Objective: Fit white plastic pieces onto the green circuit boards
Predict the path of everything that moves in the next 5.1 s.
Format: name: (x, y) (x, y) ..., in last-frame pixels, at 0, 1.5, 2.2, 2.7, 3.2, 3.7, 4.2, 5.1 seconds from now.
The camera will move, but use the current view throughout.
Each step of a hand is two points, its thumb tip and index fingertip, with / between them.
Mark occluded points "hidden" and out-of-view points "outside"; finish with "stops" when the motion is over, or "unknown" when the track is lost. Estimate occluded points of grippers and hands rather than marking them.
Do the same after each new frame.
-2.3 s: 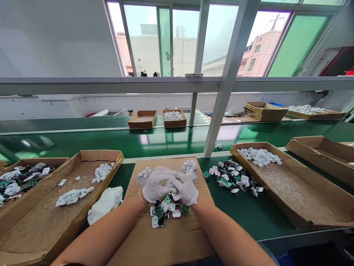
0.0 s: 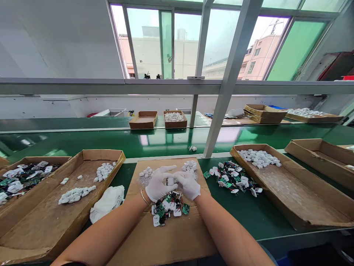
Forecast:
green circuit board with wired white plate: (171, 182) (163, 152) (131, 158) (131, 158) (131, 158) (131, 158) (131, 158) hidden
green circuit board with wired white plate: hidden hidden hidden hidden hidden (171, 191) (173, 179) (172, 175)
left hand: (176, 185)/(178, 178) (162, 155)/(158, 151) (173, 176)/(172, 175) (174, 180)/(174, 174) (168, 177)/(169, 176) (172, 198)/(175, 191) (175, 181)/(176, 173) (175, 178)/(173, 169)
right hand: (172, 178)/(173, 186) (176, 177)/(175, 177) (176, 176)/(173, 172) (173, 177)/(172, 174) unknown

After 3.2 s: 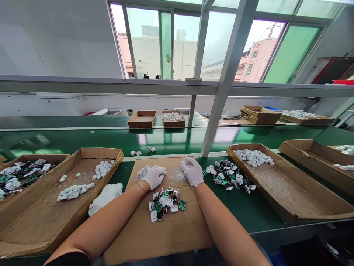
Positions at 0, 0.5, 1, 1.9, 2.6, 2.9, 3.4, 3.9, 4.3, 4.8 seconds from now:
green circuit board with wired white plate: hidden (169, 188) (171, 176) (169, 173) (171, 175) (171, 174) (169, 173) (170, 176) (170, 178) (169, 182)
left hand: (165, 175)/(167, 173) (169, 195)/(172, 188) (173, 178)/(173, 171) (172, 176)/(171, 167) (173, 177)/(172, 171) (173, 176)/(173, 169) (172, 174)/(171, 168) (171, 178)/(165, 161) (172, 181)/(169, 165) (177, 189)/(181, 178)

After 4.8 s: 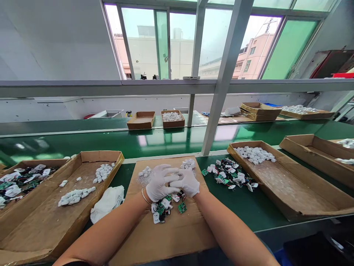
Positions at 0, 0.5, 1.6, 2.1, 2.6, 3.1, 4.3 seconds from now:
left hand: (179, 190)/(182, 179) (177, 187)/(179, 175) (176, 184)/(181, 176) (178, 188)/(182, 174) (177, 185)/(182, 173) (176, 184)/(177, 175) (174, 185)/(175, 171)
right hand: (170, 186)/(170, 180) (172, 184)/(169, 180) (170, 185)/(166, 179) (172, 184)/(168, 179) (172, 181)/(169, 181) (170, 182)/(171, 178) (173, 175)/(171, 180)

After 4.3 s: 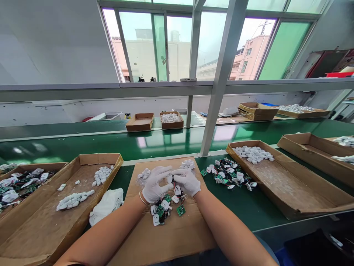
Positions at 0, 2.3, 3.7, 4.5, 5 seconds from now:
left hand: (174, 186)/(174, 172) (165, 178)/(170, 157) (176, 184)/(176, 175) (174, 183)/(175, 173) (172, 183)/(173, 176)

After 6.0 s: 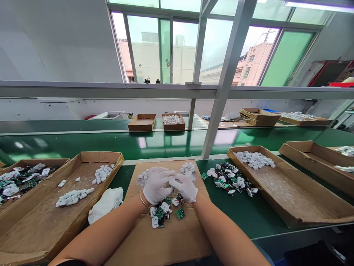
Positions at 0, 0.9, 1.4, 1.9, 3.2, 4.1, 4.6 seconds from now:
left hand: (170, 183)/(177, 176) (173, 187)/(174, 170) (172, 186)/(181, 183) (179, 187)/(182, 183) (175, 188)/(174, 168) (174, 189)/(175, 173) (175, 185)/(175, 173)
right hand: (169, 181)/(170, 185) (171, 182)/(169, 177) unknown

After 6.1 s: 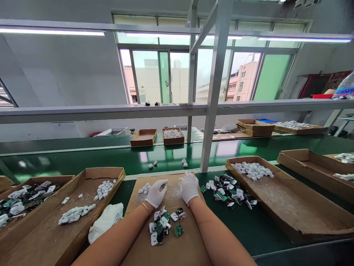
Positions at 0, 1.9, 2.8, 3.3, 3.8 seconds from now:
left hand: (166, 189)/(169, 183) (164, 184)/(163, 185) (169, 199)/(169, 188) stops
right hand: (182, 184)/(181, 181) (180, 185)/(177, 183) (174, 187)/(173, 188) (173, 190)/(173, 188) (172, 190)/(172, 184)

